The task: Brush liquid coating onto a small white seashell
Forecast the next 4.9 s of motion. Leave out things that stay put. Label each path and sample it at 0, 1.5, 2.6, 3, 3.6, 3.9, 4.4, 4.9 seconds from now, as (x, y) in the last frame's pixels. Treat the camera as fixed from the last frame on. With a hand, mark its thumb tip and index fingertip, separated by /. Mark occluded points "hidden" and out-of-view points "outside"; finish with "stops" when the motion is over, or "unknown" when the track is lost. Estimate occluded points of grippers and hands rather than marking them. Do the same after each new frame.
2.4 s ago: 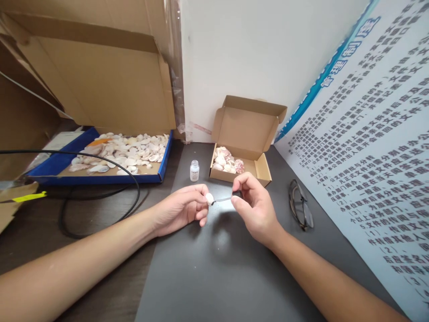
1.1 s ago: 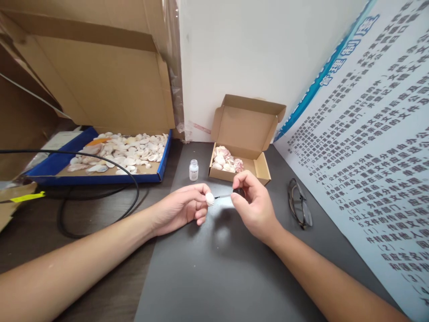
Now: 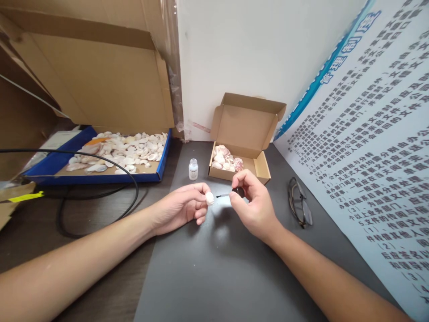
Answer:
right hand: (231, 194)/(236, 191) (227, 186)/(231, 190) stops

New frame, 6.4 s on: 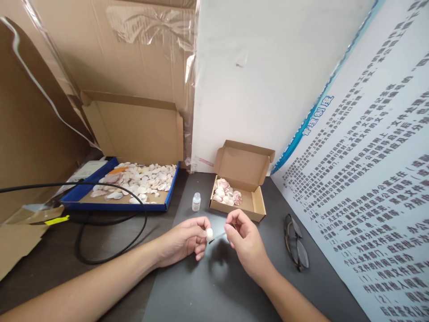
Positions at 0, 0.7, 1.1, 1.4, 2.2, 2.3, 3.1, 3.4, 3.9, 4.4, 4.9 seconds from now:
right hand: (222, 225)/(228, 227) (227, 222)/(230, 226) (223, 223)/(229, 228) (223, 224)/(228, 228) (226, 222)/(229, 228) (225, 222)/(229, 227) (227, 221)/(231, 226) (231, 219)/(234, 224) (231, 219)/(234, 224) (231, 220)/(235, 224) (230, 225)/(233, 227)

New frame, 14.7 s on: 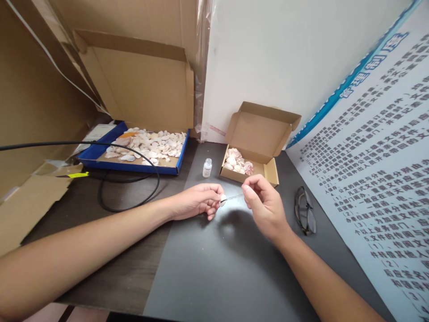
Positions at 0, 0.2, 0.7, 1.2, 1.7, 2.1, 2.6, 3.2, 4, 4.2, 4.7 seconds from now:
left hand: (225, 200)/(221, 201) (226, 200)/(221, 200) (225, 200)/(221, 200) (226, 200)/(221, 201) (226, 200)/(221, 201) (225, 200)/(221, 200) (226, 200)/(221, 201) (224, 202)/(221, 201) (220, 207)/(220, 202) (218, 204)/(217, 203) (222, 203)/(219, 202)

